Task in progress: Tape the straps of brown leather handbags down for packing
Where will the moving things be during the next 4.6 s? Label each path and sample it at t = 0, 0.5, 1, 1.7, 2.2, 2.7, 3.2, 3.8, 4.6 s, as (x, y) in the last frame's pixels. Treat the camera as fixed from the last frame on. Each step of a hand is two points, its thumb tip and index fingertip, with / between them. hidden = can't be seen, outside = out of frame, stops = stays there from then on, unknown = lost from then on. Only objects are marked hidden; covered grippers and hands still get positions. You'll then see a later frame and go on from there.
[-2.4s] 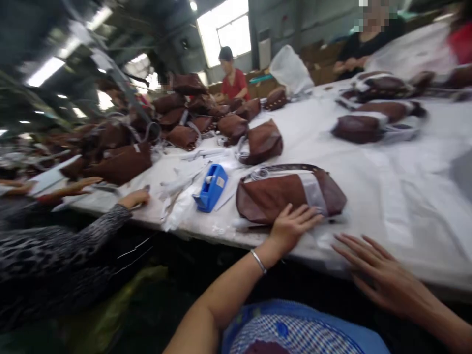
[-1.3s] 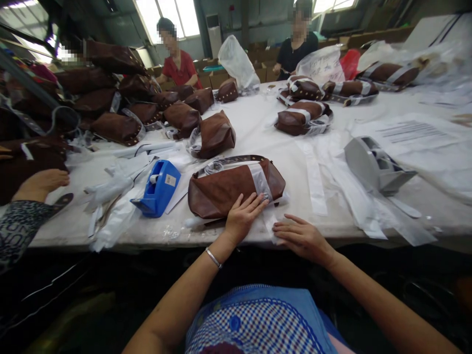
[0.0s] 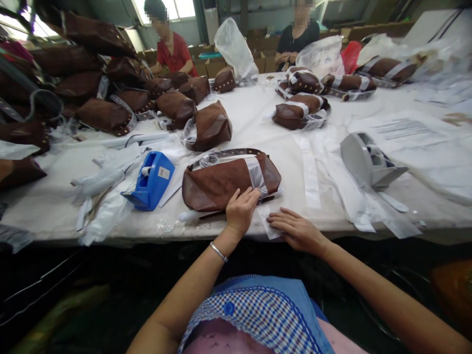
translucent plastic strip: (260, 185) (259, 181) (253, 169) (251, 164) (265, 161) (268, 162) (270, 162) (258, 164) (246, 169)
left hand: (256, 200)/(261, 193) (256, 199)/(261, 193) (255, 201)/(260, 196) (252, 199)/(260, 189) (250, 197)/(262, 182) (249, 198)/(259, 184) (250, 198)/(259, 185) (250, 198)/(258, 184) (252, 197)/(258, 188)
right hand: (281, 232)/(268, 224) (280, 224)/(267, 222) (271, 191)/(262, 191) (256, 179)/(261, 175) (359, 155)/(364, 147) (386, 148)/(390, 153) (396, 178)/(393, 183) (382, 188)/(361, 189) (252, 176)/(259, 166)

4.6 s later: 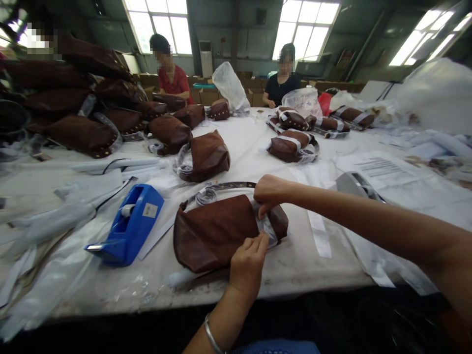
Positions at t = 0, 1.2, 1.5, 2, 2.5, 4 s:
brown leather handbag: (227, 230) (232, 231) (229, 230) (225, 222) (225, 217) (219, 209)
translucent plastic strip: (264, 224) (270, 237) stops
translucent plastic strip: (319, 231) (319, 231) (319, 231) (319, 231) (319, 231) (284, 270)
left hand: (261, 246)/(268, 235) (199, 272)/(214, 254) (206, 274)/(210, 253) (203, 263)/(202, 250) (203, 263)/(203, 249) (197, 259)/(190, 244)
right hand: (259, 218)/(265, 206) (254, 266)/(250, 268) (247, 257)/(246, 253) (289, 246)/(282, 236) (325, 224)/(318, 223) (264, 231)/(264, 212)

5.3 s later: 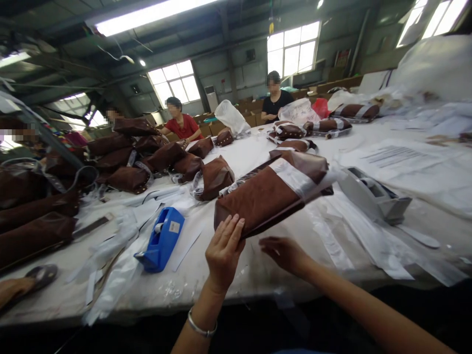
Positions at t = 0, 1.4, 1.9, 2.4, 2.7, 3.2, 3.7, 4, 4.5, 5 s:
brown leather handbag: (269, 190) (279, 229) (286, 229) stops
translucent plastic strip: (284, 295) hidden hidden hidden (254, 203) (241, 204) (226, 231) (246, 240) (257, 245) (260, 253)
left hand: (241, 236)/(244, 221) (266, 260)/(272, 250) (266, 259)/(272, 249) (266, 259)/(271, 249) (266, 260)/(272, 250) (265, 259)/(271, 250) (263, 262)/(269, 250) (260, 261)/(260, 246) (262, 264)/(269, 248) (260, 262)/(269, 246)

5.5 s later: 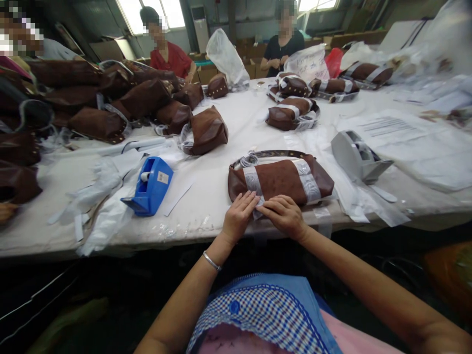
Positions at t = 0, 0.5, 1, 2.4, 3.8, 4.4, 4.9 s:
left hand: (253, 209)/(260, 197) (249, 209)/(259, 195) (256, 212)/(261, 199) (252, 208)/(256, 202) (251, 206)/(257, 194) (250, 207)/(258, 192) (249, 209)/(254, 190)
right hand: (267, 210)/(256, 208) (265, 219)/(254, 220) (263, 216)/(255, 215) (257, 190)/(254, 192) unknown

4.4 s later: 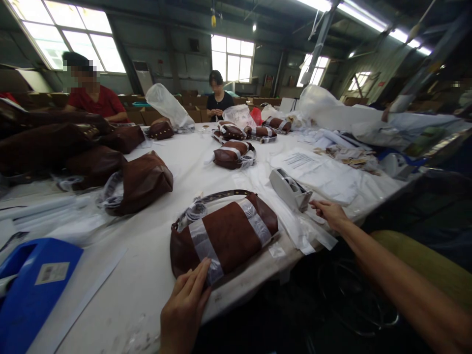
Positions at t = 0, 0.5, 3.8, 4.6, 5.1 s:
brown leather handbag: (223, 234) (223, 234) (255, 104) (261, 138) (261, 138)
brown leather handbag: (144, 183) (144, 183) (140, 177) (169, 190) (189, 234)
translucent plastic strip: (206, 250) (210, 243) (259, 138) stops
left hand: (204, 281)/(209, 260) (204, 282)/(205, 256) (165, 169)/(155, 162) (148, 203)/(158, 190) (162, 282)/(174, 243)
right hand: (313, 203)/(312, 205) (320, 235)/(303, 235) (248, 124)/(245, 120) (183, 184)/(177, 192) (214, 258)/(198, 241)

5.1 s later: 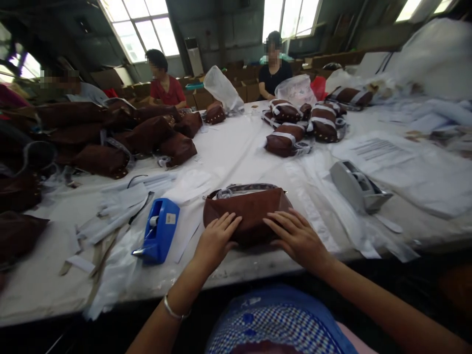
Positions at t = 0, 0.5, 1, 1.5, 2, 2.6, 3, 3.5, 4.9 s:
brown leather handbag: (247, 213) (248, 210) (246, 208) (247, 206) (247, 208) (247, 208) (248, 210) (246, 209) (249, 200)
left hand: (235, 243)/(243, 219) (234, 236)/(242, 225) (226, 231)/(248, 219) (235, 232)/(249, 223) (225, 229)/(243, 222) (222, 229)/(242, 224) (229, 233)/(244, 228) (237, 236)/(246, 226) (167, 257)/(164, 255)
right hand: (275, 238)/(264, 223) (273, 226)/(259, 223) (271, 223)/(254, 221) (268, 227)/(256, 229) (280, 220)/(268, 218) (289, 217)/(277, 216) (292, 225)/(278, 222) (253, 222)/(247, 207) (217, 238)/(238, 213)

